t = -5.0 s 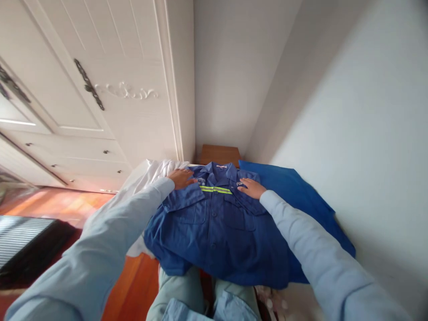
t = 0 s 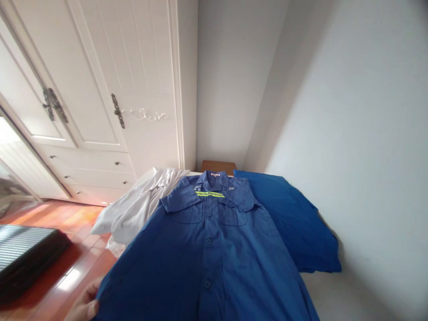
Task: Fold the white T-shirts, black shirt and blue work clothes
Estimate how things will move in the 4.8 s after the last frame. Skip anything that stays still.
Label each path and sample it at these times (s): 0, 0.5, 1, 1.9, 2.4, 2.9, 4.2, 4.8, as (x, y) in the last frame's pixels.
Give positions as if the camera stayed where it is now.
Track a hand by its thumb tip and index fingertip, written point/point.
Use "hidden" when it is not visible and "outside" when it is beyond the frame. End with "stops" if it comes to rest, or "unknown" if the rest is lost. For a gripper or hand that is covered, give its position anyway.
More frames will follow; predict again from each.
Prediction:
navy blue work shirt: hidden (210, 229) (217, 195) (213, 198) (213, 198) (213, 198) (213, 198) (210, 201)

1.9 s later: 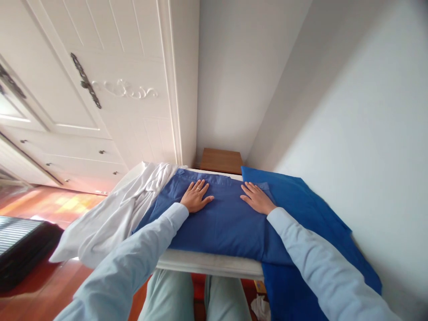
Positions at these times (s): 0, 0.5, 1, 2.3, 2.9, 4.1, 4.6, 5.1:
left hand: (213, 197)/(208, 185) (212, 197)/(208, 184) (216, 216)/(218, 199) (197, 217)/(196, 202) (197, 217)/(197, 202) (197, 218)/(196, 203) (166, 212)/(164, 205) (132, 246)/(134, 237)
right hand: (239, 196)/(240, 186) (241, 196)/(241, 185) (212, 213)/(210, 198) (281, 252)/(268, 245) (279, 262)/(271, 249) outside outside/(202, 310) (203, 248)/(203, 231)

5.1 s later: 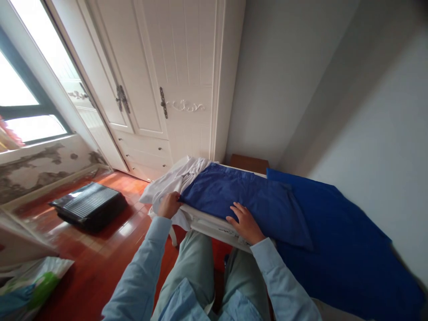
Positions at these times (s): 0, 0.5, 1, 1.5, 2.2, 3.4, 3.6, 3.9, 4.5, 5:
left hand: (181, 203)/(182, 199) (169, 194)/(174, 194) (193, 183)/(194, 182) (195, 177)/(195, 173) unknown

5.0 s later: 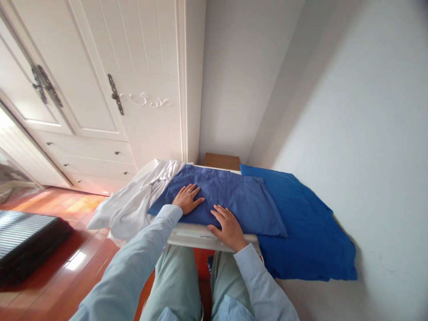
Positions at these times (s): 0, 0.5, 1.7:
left hand: (204, 199)/(200, 188) (204, 199)/(200, 188) (209, 224)/(218, 224)

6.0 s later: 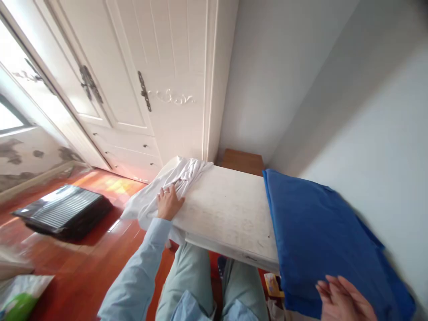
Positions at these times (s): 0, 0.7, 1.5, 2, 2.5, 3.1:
white T-shirt with CHINA print: (166, 191) (191, 209) (221, 208) (219, 209) (218, 208) (211, 207)
left hand: (183, 197)/(177, 187) (215, 237)/(212, 228) (202, 190)/(199, 182) (197, 187)/(193, 180) (194, 178)/(191, 170) (227, 190)/(226, 179)

